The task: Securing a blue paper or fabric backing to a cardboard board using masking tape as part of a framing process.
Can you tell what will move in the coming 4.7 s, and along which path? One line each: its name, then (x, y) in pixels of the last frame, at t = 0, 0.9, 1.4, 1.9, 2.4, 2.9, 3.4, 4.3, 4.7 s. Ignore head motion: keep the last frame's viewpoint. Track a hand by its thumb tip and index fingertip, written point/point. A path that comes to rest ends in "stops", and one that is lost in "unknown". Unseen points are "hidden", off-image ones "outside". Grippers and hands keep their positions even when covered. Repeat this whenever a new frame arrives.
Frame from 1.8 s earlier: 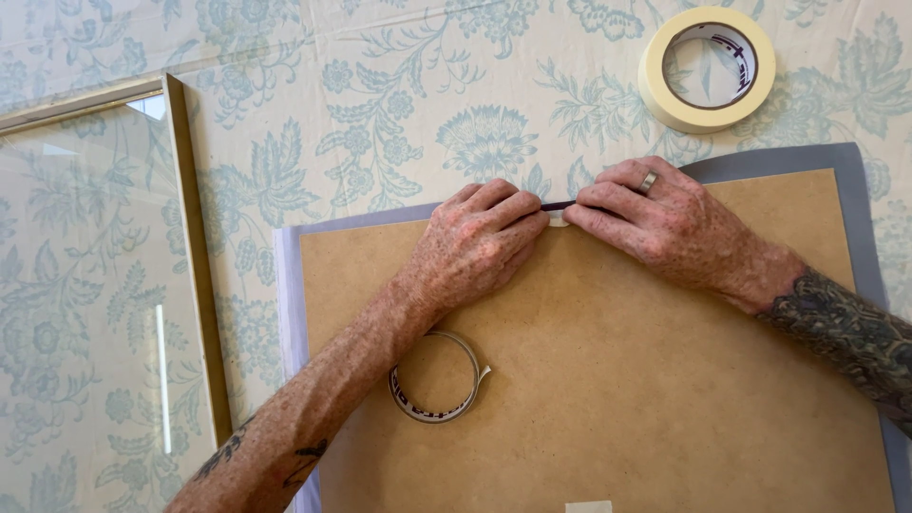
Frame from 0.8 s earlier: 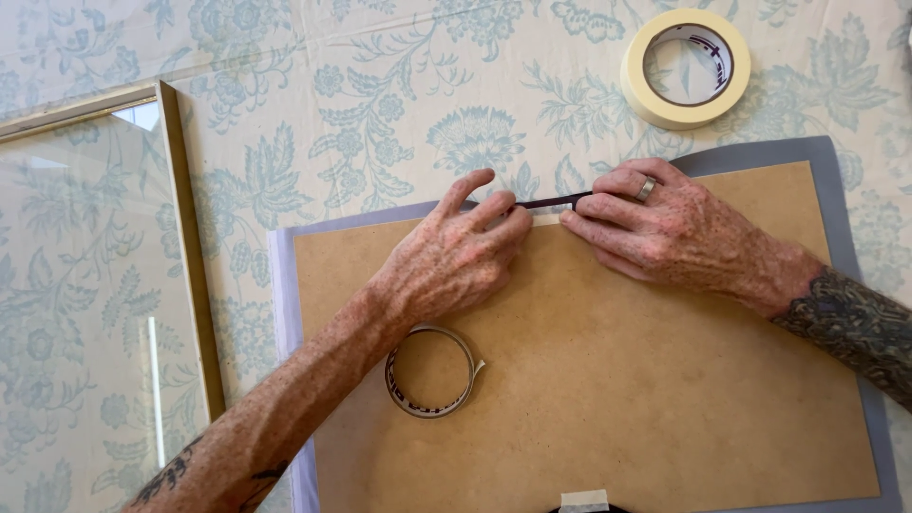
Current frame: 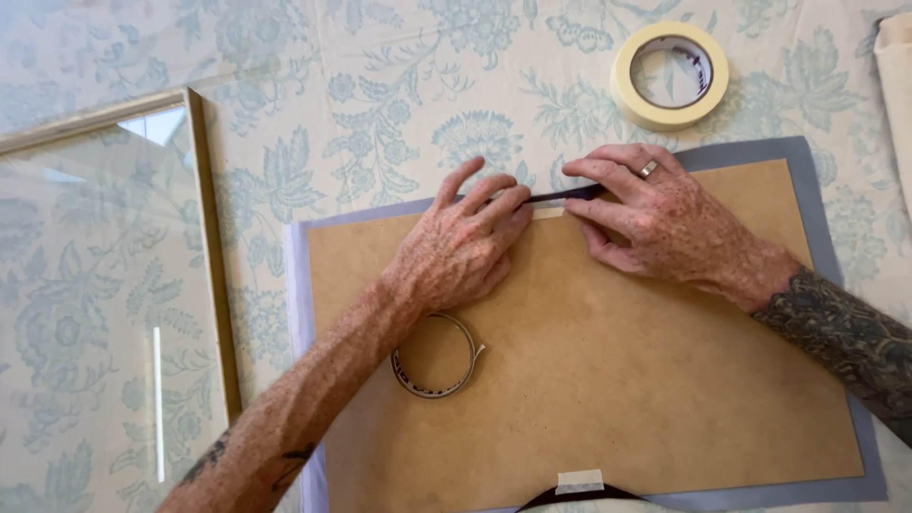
left hand: (503, 250)/(526, 210) (502, 252)/(528, 203) (504, 244)/(524, 214) (355, 409)/(333, 364) (358, 462)/(336, 418) (399, 503)/(387, 447) (440, 463)/(431, 422) (341, 441)/(299, 398) (307, 390)/(312, 389)
right hand: (581, 227)/(566, 205) (595, 233)/(560, 203) (594, 239)/(573, 219) (797, 380)/(806, 330) (812, 396)/(834, 347) (812, 425)/(815, 370) (776, 476)/(772, 425) (856, 406)/(872, 348) (834, 293)/(840, 268)

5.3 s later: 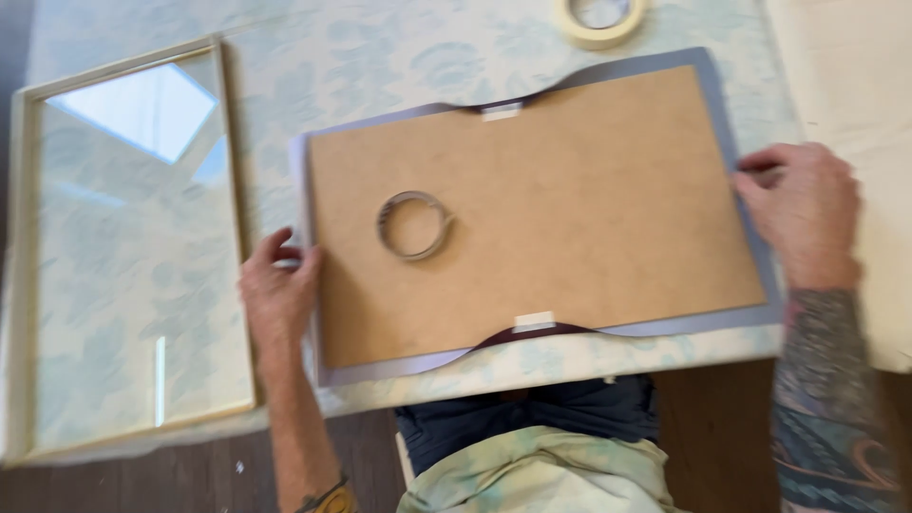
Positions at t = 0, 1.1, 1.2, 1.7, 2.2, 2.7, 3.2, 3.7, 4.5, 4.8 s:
nearly empty masking tape roll: (412, 225) (412, 225) (412, 225) (412, 225) (412, 225) (412, 225) (410, 212) (432, 242) (468, 250) (485, 248)
short strip of masking tape: hidden hidden hidden hidden hidden hidden hidden (489, 244) (533, 236) (547, 241)
left hand: (318, 248)/(302, 232) (302, 236)/(303, 242) (307, 234)/(308, 238) (310, 225)/(313, 228) (309, 213)/(313, 215) (350, 246)/(348, 219) (423, 251)/(430, 223) (460, 261)/(474, 231) (504, 248)/(508, 236) (530, 245)/(529, 247)
right hand: (742, 178)/(747, 165) (741, 160)/(753, 157) (737, 161)/(746, 157) (726, 160)/(735, 152) (721, 153)/(731, 141) (600, 169)/(598, 142) (445, 213)/(438, 189) (515, 241)/(512, 224) (513, 246)/(516, 223) (532, 249)/(536, 237)

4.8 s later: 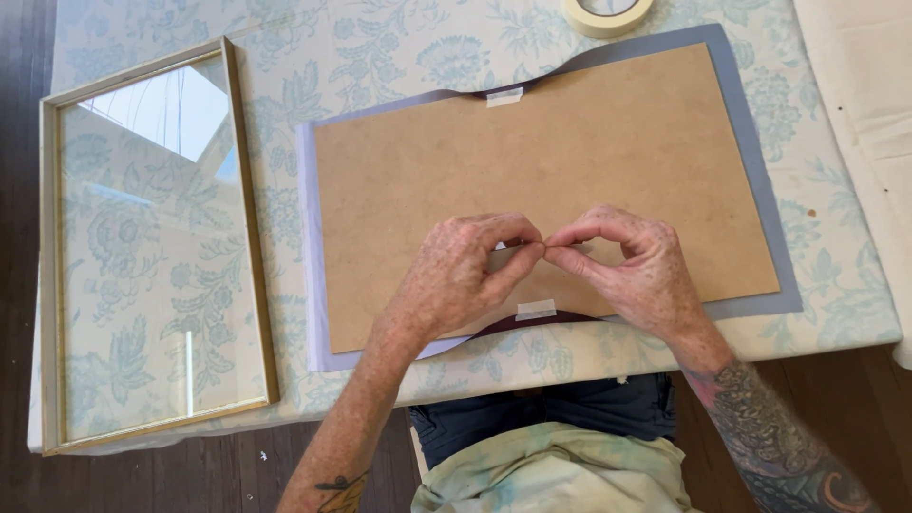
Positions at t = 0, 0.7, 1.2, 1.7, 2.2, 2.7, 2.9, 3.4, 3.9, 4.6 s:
nearly empty masking tape roll: (493, 254) (434, 224) (438, 235) stops
short strip of masking tape: (557, 245) (703, 280) (607, 376) (607, 364) (485, 266) (331, 321) (339, 315) (450, 323) (585, 333) (585, 331)
left hand: (539, 250)/(539, 251) (472, 236)/(486, 198) (558, 342)/(555, 302) (585, 372)/(597, 355) (494, 346)/(470, 285) (340, 381)/(306, 342) (336, 370)/(314, 337) (488, 362)/(472, 321) (567, 361)/(569, 324) (572, 335)/(579, 331)
right hand: (542, 253)/(545, 241) (701, 282)/(717, 268) (618, 379)/(616, 375) (610, 388)/(617, 351) (767, 333)/(766, 309) (786, 322)/(775, 303) (795, 322)/(788, 303) (645, 366)/(656, 311) (604, 360)/(603, 350) (596, 340)/(596, 335)

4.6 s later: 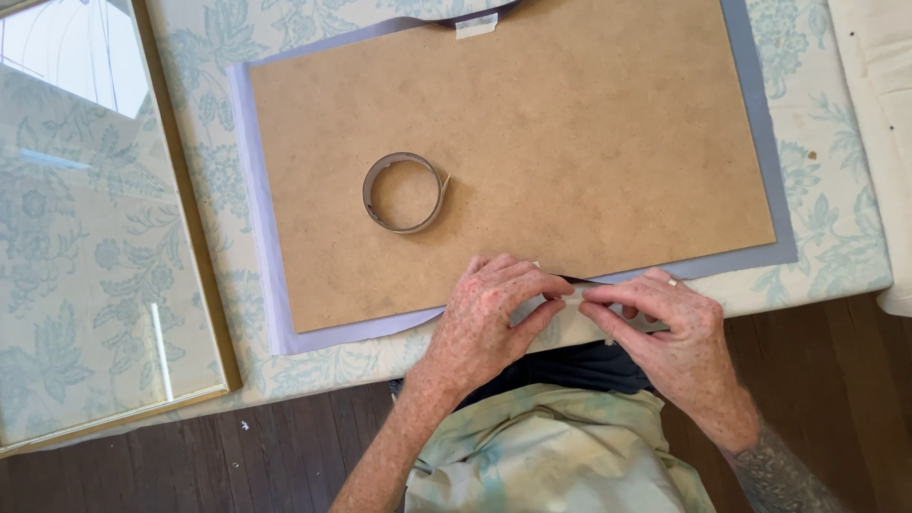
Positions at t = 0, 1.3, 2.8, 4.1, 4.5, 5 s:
short strip of masking tape: (574, 296) (585, 272) (562, 274) stops
left hand: (560, 301)/(567, 297) (560, 313)/(579, 293) (549, 286)/(556, 242) (645, 352)/(587, 270) (655, 372)/(594, 272) (657, 379)/(594, 273)
right hand: (585, 306)/(586, 300) (609, 267)/(611, 255) (581, 272)/(571, 265) (569, 273)/(571, 265) (566, 273)/(576, 272) (568, 270)/(578, 270)

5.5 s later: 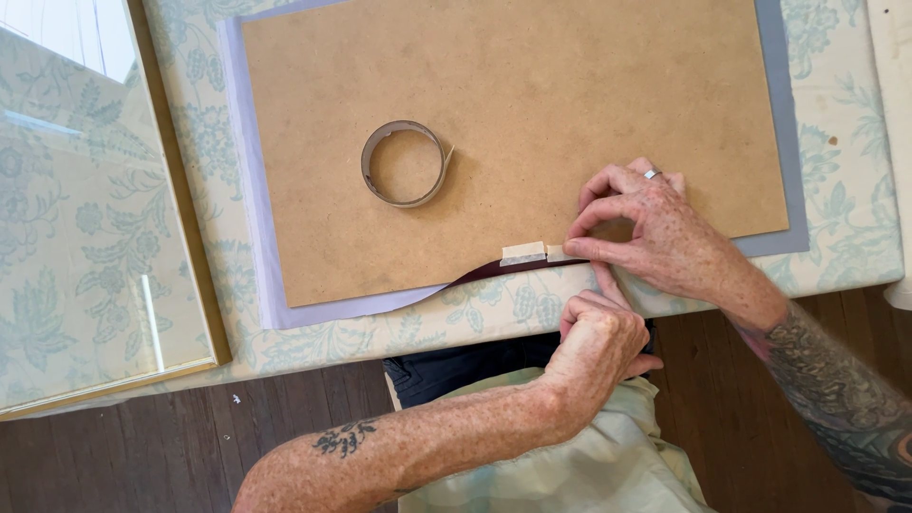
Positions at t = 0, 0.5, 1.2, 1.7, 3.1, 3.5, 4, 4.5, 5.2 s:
left hand: (662, 361)/(581, 309) (664, 360)/(592, 339) (663, 358)/(593, 337) (679, 331)/(606, 319) (581, 298)/(552, 252) (541, 262)/(555, 231) (556, 250)/(554, 246) (550, 242)/(544, 248) (553, 246)/(539, 246)
right hand: (569, 250)/(580, 251) (566, 254)/(577, 251) (558, 259)/(574, 251) (559, 258)/(572, 247) (576, 257)/(587, 227) (587, 258)/(595, 249) (583, 259)/(576, 240) (575, 254)/(598, 251) (574, 249)/(592, 247)

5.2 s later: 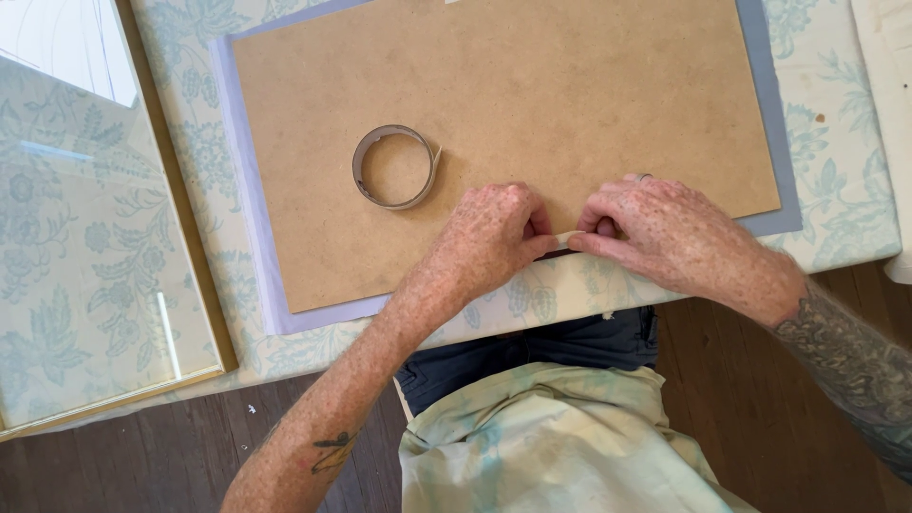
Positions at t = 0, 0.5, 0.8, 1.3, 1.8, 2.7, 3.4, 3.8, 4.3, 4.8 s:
nearly empty masking tape roll: (393, 167) (393, 167) (393, 167) (393, 167) (393, 167) (393, 167) (393, 167) (393, 167) (399, 170) (388, 192)
left hand: (554, 242)/(539, 243) (549, 239)/(544, 237) (547, 237)/(548, 237) (549, 234)/(547, 233) (547, 239)/(532, 210) (565, 240)/(523, 227) (566, 237)/(524, 208) (469, 208)/(461, 174) (423, 214)/(429, 183) (430, 199)/(443, 182)
right hand: (574, 243)/(593, 240) (576, 244)/(600, 244) (573, 244)/(599, 244) (567, 247)/(592, 243) (567, 248)/(589, 243) (583, 241)/(597, 228) (574, 244)/(613, 229) (588, 201)/(584, 182) (439, 174)/(428, 141) (475, 194)/(467, 167)

